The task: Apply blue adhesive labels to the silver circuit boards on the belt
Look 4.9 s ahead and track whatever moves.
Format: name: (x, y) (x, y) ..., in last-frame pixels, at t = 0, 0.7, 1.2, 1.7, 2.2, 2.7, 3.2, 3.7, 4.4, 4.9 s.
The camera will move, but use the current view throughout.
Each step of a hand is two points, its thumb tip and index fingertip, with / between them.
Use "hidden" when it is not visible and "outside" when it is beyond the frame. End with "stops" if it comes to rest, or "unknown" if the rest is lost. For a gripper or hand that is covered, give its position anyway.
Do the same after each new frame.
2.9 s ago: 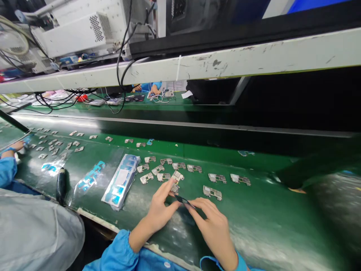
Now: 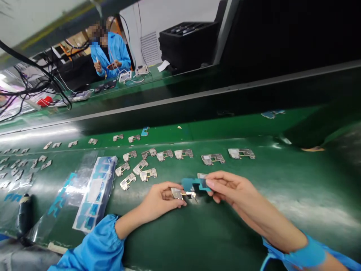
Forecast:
blue adhesive label: (195, 184) (185, 197) (185, 197) (187, 199) (187, 198) (187, 198) (186, 197) (187, 198) stops
silver circuit board: (183, 194) (186, 197) (186, 198) stops
right hand: (203, 180)/(202, 184) (191, 193)/(194, 197) (192, 192)/(195, 196) (195, 194)/(198, 198) (196, 197)/(198, 198) (194, 195)/(196, 197) (194, 193)/(194, 195) (194, 194)/(195, 197) (202, 199)/(204, 200) (197, 198)/(199, 198)

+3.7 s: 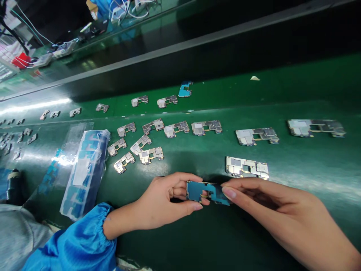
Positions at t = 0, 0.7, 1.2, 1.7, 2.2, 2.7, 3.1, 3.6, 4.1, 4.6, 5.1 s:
left hand: (207, 211)/(202, 183) (207, 213)/(206, 182) (207, 213)/(205, 182) (205, 211)/(202, 182) (205, 209)/(202, 183) (206, 209)/(202, 183) (204, 208)/(202, 183) (199, 187)/(202, 187) stops
right hand: (220, 190)/(218, 191) (228, 195)/(229, 193) (222, 193)/(222, 192) (222, 191)/(221, 192) (220, 187)/(219, 190) (220, 188)/(218, 191) (220, 184)/(216, 190) (221, 188)/(217, 196) (229, 194)/(224, 201) (228, 190)/(222, 196) (226, 186)/(219, 193)

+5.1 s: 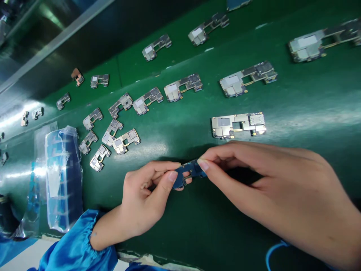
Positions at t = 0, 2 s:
silver circuit board: (188, 171) (236, 12)
silver circuit board: (156, 47) (109, 81)
left hand: (178, 172)/(182, 169) (113, 89)/(113, 77)
right hand: (211, 159)/(203, 168) (205, 67)/(204, 65)

